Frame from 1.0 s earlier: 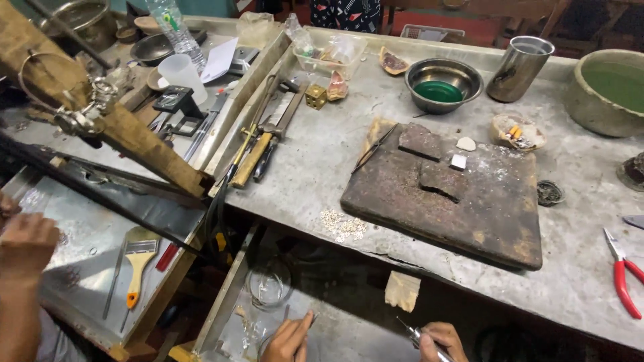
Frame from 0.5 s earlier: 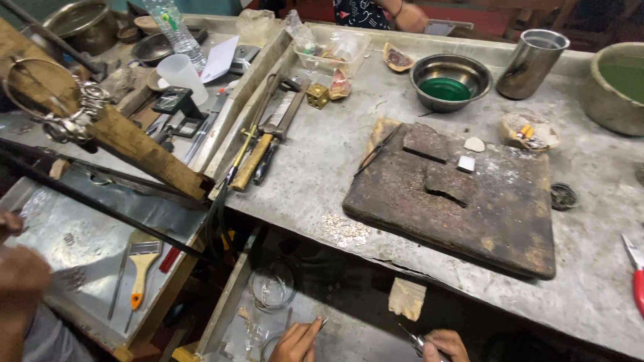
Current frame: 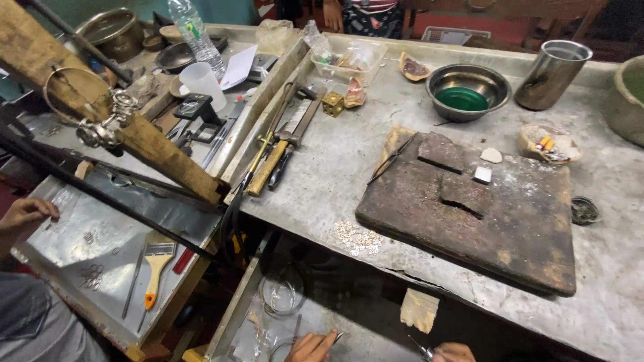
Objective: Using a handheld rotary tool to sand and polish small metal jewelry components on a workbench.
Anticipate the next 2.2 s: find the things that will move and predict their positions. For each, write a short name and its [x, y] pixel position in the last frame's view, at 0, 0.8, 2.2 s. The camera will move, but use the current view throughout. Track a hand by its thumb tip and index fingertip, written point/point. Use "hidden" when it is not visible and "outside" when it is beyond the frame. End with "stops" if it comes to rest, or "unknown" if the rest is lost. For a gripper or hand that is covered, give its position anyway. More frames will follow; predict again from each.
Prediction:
handheld rotary tool: [426, 354] [430, 359] [467, 351]
right hand: [433, 355]/[435, 352] [428, 352]/[428, 352] [463, 342]/[465, 330]

